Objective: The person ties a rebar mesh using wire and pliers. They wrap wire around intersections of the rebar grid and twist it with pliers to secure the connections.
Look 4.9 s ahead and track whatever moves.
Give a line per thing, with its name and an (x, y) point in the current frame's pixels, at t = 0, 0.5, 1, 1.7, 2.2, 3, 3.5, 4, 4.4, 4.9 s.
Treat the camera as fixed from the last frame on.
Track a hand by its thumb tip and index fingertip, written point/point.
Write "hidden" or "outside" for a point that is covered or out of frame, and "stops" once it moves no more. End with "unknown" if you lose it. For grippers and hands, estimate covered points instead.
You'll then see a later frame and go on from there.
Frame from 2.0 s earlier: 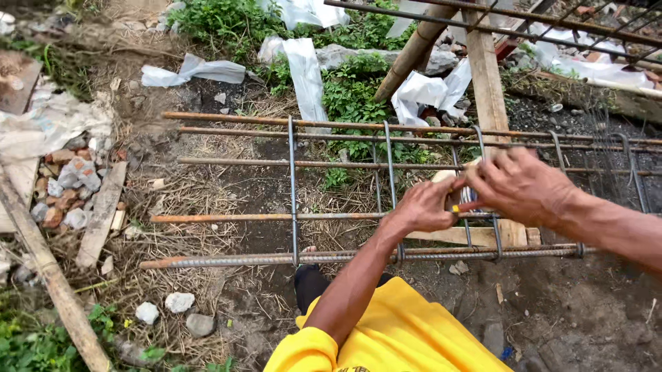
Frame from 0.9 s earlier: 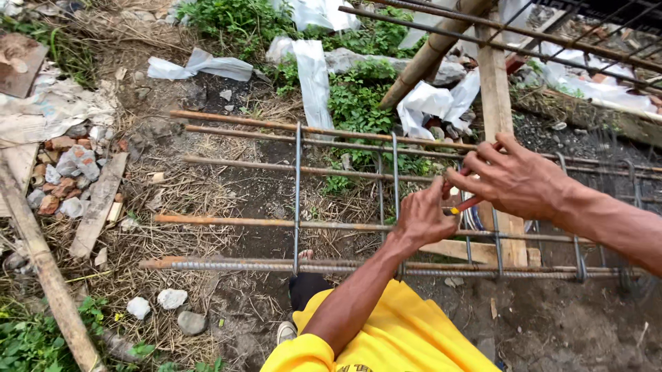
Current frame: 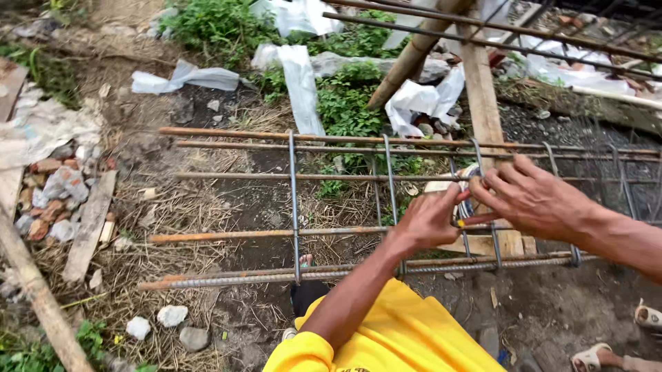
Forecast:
red-handled pliers: (462, 219) (471, 225) (490, 209) (435, 260) (487, 251) (593, 174) (627, 105) (562, 162) (468, 219) (458, 217)
left hand: (446, 228)/(455, 203) (474, 219)/(458, 225) (471, 219)/(487, 193) (430, 241)/(419, 242) (491, 276)/(471, 286) (425, 199)/(421, 198) (486, 165)/(485, 152) (439, 203)/(430, 207) (420, 187)/(411, 197) (425, 203)/(407, 211)
right hand: (485, 206)/(475, 181) (498, 230)/(485, 206) (502, 214)/(520, 220) (470, 274)/(458, 268) (518, 277)/(469, 265) (569, 225)/(582, 175) (555, 193)/(590, 117) (545, 171)/(537, 156) (461, 216)/(456, 215) (458, 218)/(444, 215)

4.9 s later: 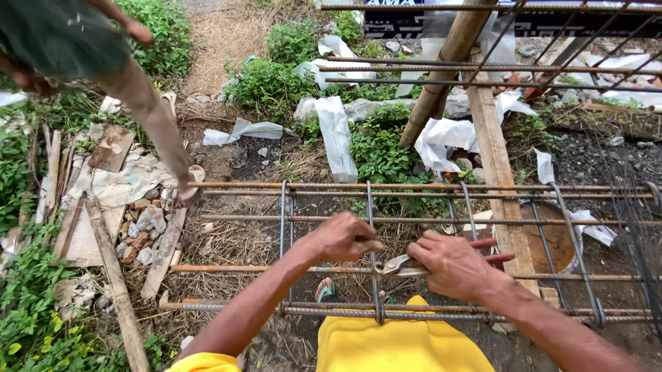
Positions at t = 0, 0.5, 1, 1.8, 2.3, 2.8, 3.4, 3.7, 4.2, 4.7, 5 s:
red-handled pliers: (429, 260) (438, 260) (435, 256) (396, 202) (391, 183) (375, 174) stops
left hand: (381, 247)/(366, 254) (383, 207)/(381, 208) (374, 173)/(364, 186) (369, 163)/(368, 176) (364, 168)/(367, 182) (365, 195)/(368, 192) (345, 189)/(367, 195) (355, 197)/(363, 200) (364, 195)/(362, 188) (359, 187)/(355, 189) (361, 198)/(364, 190)
right hand: (428, 261)/(416, 258) (430, 259)/(430, 249) (442, 259)/(433, 251) (385, 204)/(384, 209) (378, 183)/(377, 191) (371, 178)/(374, 172) (370, 181)/(376, 184) (369, 177)/(369, 173) (370, 177)/(369, 169) (368, 181)/(371, 181) (374, 176)/(370, 166)

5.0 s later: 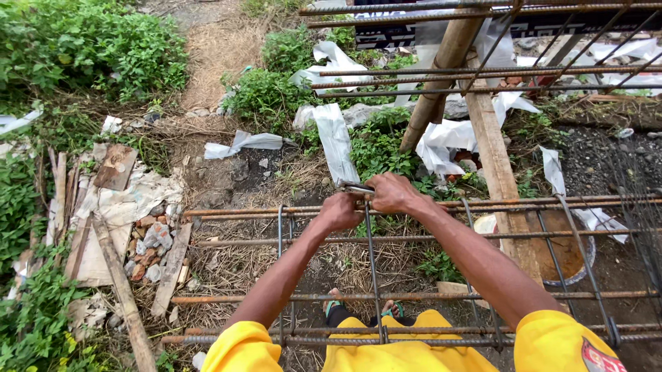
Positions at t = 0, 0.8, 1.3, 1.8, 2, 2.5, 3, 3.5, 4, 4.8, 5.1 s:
red-handled pliers: (372, 191) (367, 175) (397, 215) (364, 185) (365, 188) (434, 190) (416, 174) (406, 178) (403, 188) (405, 185) (408, 182)
left hand: (360, 217)/(363, 208) (372, 204)/(368, 205) (371, 202)/(370, 202) (369, 199)/(369, 211) (370, 201)/(370, 199) (363, 195)/(367, 194) (360, 195)/(362, 190) (365, 191)/(364, 185) (404, 195)/(399, 185) (415, 198)/(401, 178) (416, 184)/(401, 182)
right hand: (372, 197)/(367, 185) (366, 186)/(359, 184) (406, 219)/(393, 217) (368, 188)/(354, 187) (374, 198)/(356, 186) (452, 191)/(427, 190) (417, 181)/(408, 180) (417, 188)/(423, 186) (414, 206)/(417, 195) (421, 185)/(433, 174) (425, 190)/(427, 170)

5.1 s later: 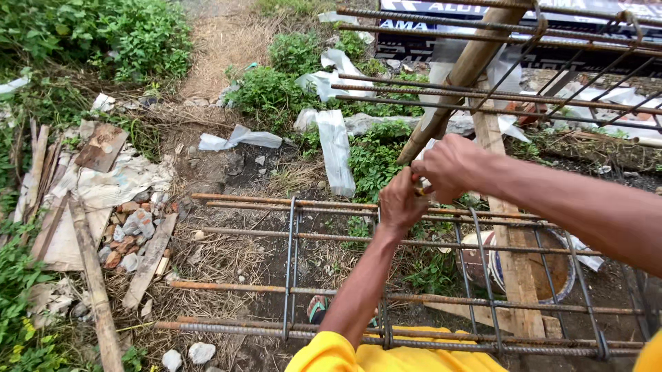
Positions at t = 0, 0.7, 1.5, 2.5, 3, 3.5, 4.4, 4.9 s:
red-handled pliers: (421, 186) (425, 219) (430, 188) (444, 193) (467, 233) (490, 342) (466, 271) (440, 254)
left hand: (429, 188)/(415, 185) (427, 234)/(424, 215) (432, 199)/(428, 183) (443, 199)/(435, 189) (479, 256)/(478, 223) (477, 343)/(466, 324) (369, 299)/(379, 300) (335, 313)/(347, 303)
right hand: (436, 195)/(439, 177) (433, 234)/(446, 228) (451, 174)/(442, 161) (463, 197)/(460, 185) (474, 241)/(476, 228) outside/(464, 345) (453, 289)/(452, 288) (417, 256)/(434, 228)

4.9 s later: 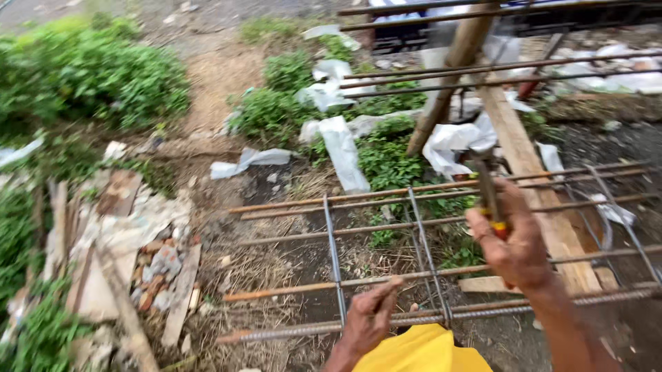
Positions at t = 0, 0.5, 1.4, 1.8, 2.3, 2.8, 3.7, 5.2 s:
red-handled pliers: (493, 212) (637, 259) (432, 323) (424, 312) (412, 270) (364, 229) (352, 213) (346, 193)
left hand: (394, 294)/(404, 283) outside (349, 307)/(351, 317) (337, 265)/(349, 252) (324, 200)/(323, 206) (337, 191)/(339, 195) (322, 176)/(325, 182) (325, 213)/(322, 205)
right hand: (470, 218)/(481, 189) (596, 250)/(601, 255) (417, 321)/(412, 326) (412, 313)/(405, 312) (392, 258)/(391, 259) (349, 219)/(350, 219) (339, 211)/(336, 209) (343, 203)/(345, 203)

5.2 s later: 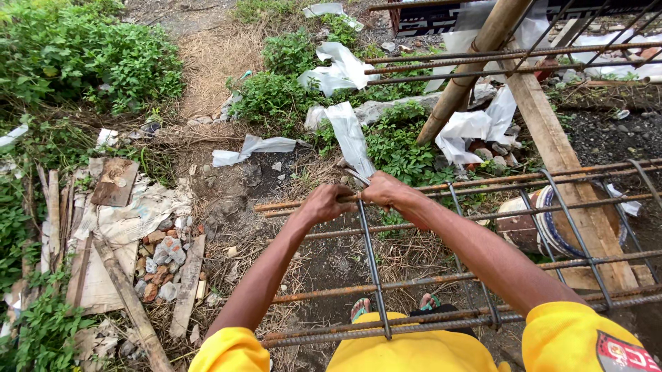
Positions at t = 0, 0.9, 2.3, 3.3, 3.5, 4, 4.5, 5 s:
red-handled pliers: (372, 188) (370, 187) (380, 188) (379, 194) (378, 187) (427, 179) (436, 182) (397, 157)
thin piece of tie wire: hidden hidden hidden hidden hidden (353, 187) (351, 173) (351, 177)
left hand: (355, 211)/(350, 201) (354, 204)/(344, 206) (356, 203)/(346, 181) (358, 196)/(342, 183) (362, 194)/(349, 187) (359, 186)/(360, 188) (348, 183)/(354, 185) (350, 179)/(351, 178)
right hand: (370, 199)/(371, 198) (367, 195)/(368, 200) (362, 195)/(367, 195) (386, 207)/(386, 206) (355, 202)/(368, 206) (407, 179)/(408, 176) (453, 185)/(427, 185) (407, 155)/(396, 157)

